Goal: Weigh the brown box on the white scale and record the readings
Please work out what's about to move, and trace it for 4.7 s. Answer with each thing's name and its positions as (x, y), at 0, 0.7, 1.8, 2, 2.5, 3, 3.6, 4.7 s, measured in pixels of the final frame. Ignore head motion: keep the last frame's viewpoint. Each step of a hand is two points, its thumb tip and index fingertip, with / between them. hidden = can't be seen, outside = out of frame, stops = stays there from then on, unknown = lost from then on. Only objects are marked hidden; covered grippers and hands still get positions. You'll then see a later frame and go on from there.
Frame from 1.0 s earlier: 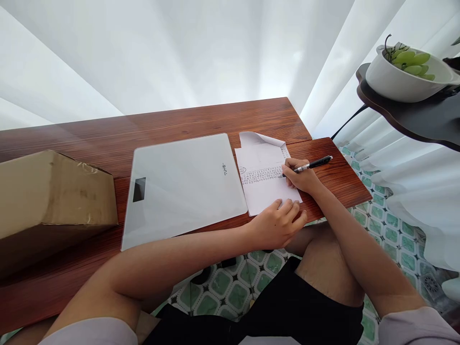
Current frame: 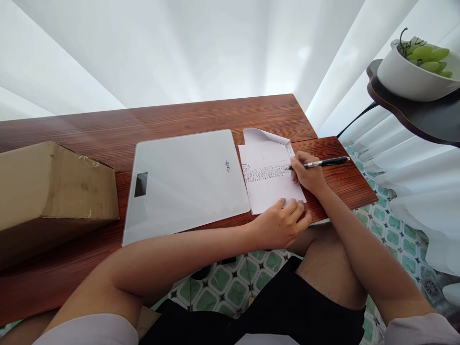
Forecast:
brown cardboard box: (52, 198) (52, 198) (52, 198) (52, 198) (52, 198) (52, 198) (52, 198) (9, 213)
black pen: (319, 164) (284, 158) (272, 154) stops
left hand: (299, 230)/(307, 213) (299, 227)/(308, 213) (294, 239)/(302, 230) (279, 242)/(284, 232) (182, 239)/(192, 229) (50, 266)/(51, 253) outside outside
right hand: (290, 157)/(296, 168) (293, 155)/(290, 147) (278, 148)/(279, 157) (275, 149)/(276, 161) (256, 160)/(264, 172) (254, 166)/(262, 178) (247, 183)/(256, 191) (7, 215)/(62, 167)

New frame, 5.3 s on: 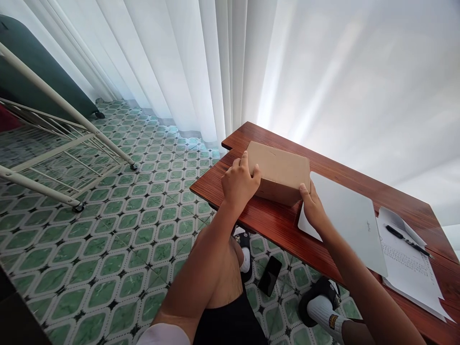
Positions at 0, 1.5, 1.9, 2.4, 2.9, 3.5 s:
brown cardboard box: (277, 172) (339, 176) (365, 198) (375, 210) (372, 212) (369, 213)
left hand: (255, 166)/(247, 152) (306, 177)/(309, 161) (327, 190)/(340, 179) (334, 200)/(345, 191) (334, 203)/(344, 195) (333, 203)/(342, 196)
right hand: (302, 183)/(302, 171) (355, 211)/(379, 188) (385, 232)/(409, 213) (397, 245)/(419, 227) stops

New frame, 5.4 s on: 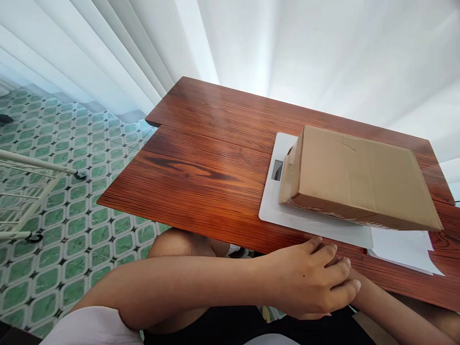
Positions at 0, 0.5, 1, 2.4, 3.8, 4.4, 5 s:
left hand: (339, 307)/(358, 284) (330, 289)/(346, 276) (331, 287)/(344, 280) (335, 301)/(341, 282) (333, 305)/(340, 282) (333, 298)/(340, 278) (331, 297)/(339, 280)
right hand: (313, 270)/(312, 245) (290, 247)/(325, 237) (298, 279)/(301, 257) (316, 268)/(309, 256) (315, 249)/(314, 244) (315, 247)/(324, 240) (310, 256)/(309, 248)

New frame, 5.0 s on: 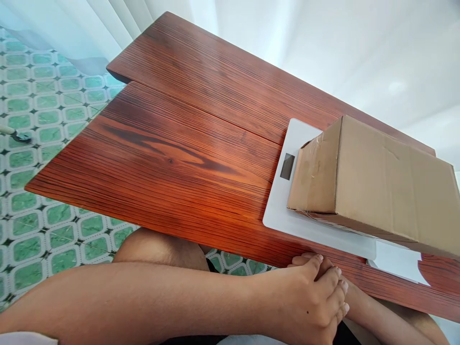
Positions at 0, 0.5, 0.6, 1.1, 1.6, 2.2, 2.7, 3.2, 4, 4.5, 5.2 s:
left hand: (342, 325)/(345, 299) (343, 324)/(348, 302) (344, 325)/(349, 302) (346, 336)/(349, 301) (346, 334)/(347, 300) (343, 321)/(349, 301) (342, 323)/(349, 302) (344, 323)/(348, 301) (341, 330)/(348, 301) (343, 328)/(348, 297) (342, 322)/(351, 299)
right hand: (313, 268)/(311, 256) (314, 268)/(312, 258) (320, 270)/(313, 261) (326, 266)/(319, 258) (311, 267)/(309, 254) (325, 267)/(328, 257) (322, 263)/(330, 257) (319, 267)/(318, 258) (315, 264)/(318, 249) (321, 265)/(317, 255) (320, 260)/(333, 255)

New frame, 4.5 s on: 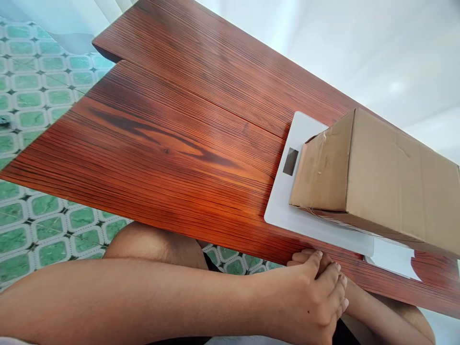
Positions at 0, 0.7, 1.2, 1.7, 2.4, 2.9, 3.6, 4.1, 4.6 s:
right hand: (322, 262)/(317, 251) (321, 257)/(334, 252) (323, 260)/(326, 253) (319, 257)/(335, 253) (318, 261)/(338, 259) (315, 257)/(328, 248) (318, 258)/(331, 247) (320, 260)/(319, 248) (320, 259)/(332, 254)

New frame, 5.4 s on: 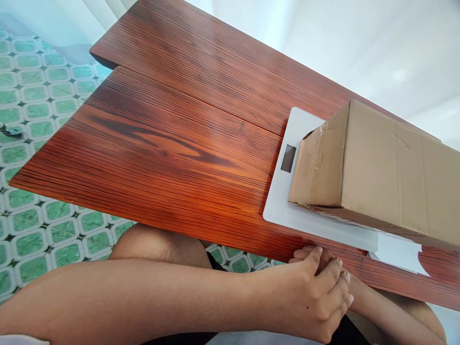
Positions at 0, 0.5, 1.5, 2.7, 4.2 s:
right hand: (322, 255)/(332, 249) (320, 256)/(327, 248) (319, 256)/(326, 249) (315, 258)/(319, 245) (314, 258)/(341, 249)

